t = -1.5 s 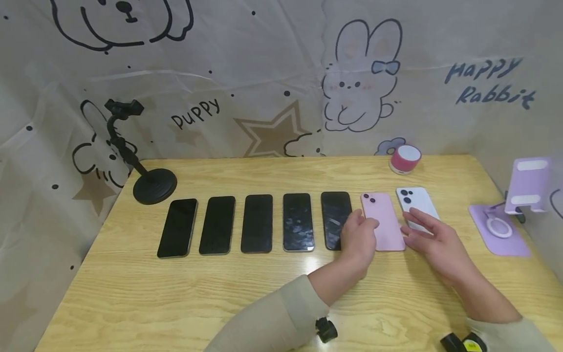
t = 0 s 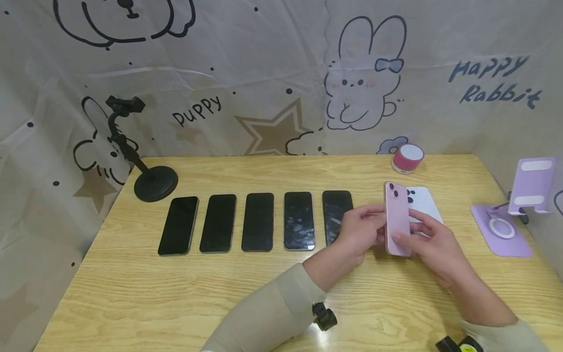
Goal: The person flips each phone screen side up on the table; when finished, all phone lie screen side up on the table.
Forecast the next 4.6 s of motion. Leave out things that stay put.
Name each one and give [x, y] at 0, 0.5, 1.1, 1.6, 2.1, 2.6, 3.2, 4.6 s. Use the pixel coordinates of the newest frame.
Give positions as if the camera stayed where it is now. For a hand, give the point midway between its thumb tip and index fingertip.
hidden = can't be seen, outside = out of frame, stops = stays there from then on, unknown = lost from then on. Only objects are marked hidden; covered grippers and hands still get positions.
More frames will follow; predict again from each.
pink phone: [398, 219] [401, 219] [399, 221] [394, 220] [386, 220] [383, 219] stops
left hand: [384, 210] [393, 210] [387, 217] [375, 214] [369, 216] [370, 216] [376, 216] [425, 223]
right hand: [396, 220] [392, 217] [406, 223] [404, 221] [397, 222] [393, 221] [394, 221] [450, 219]

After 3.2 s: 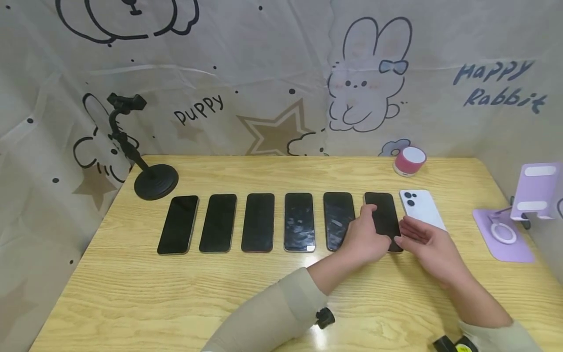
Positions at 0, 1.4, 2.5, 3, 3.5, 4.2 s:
white phone: [425, 216] [427, 221] [442, 223] [448, 227] [462, 228] hidden
left hand: [377, 219] [426, 226] [419, 226] [433, 215] [444, 223] unknown
right hand: [396, 224] [451, 223] [456, 233] [444, 229] [455, 223] unknown

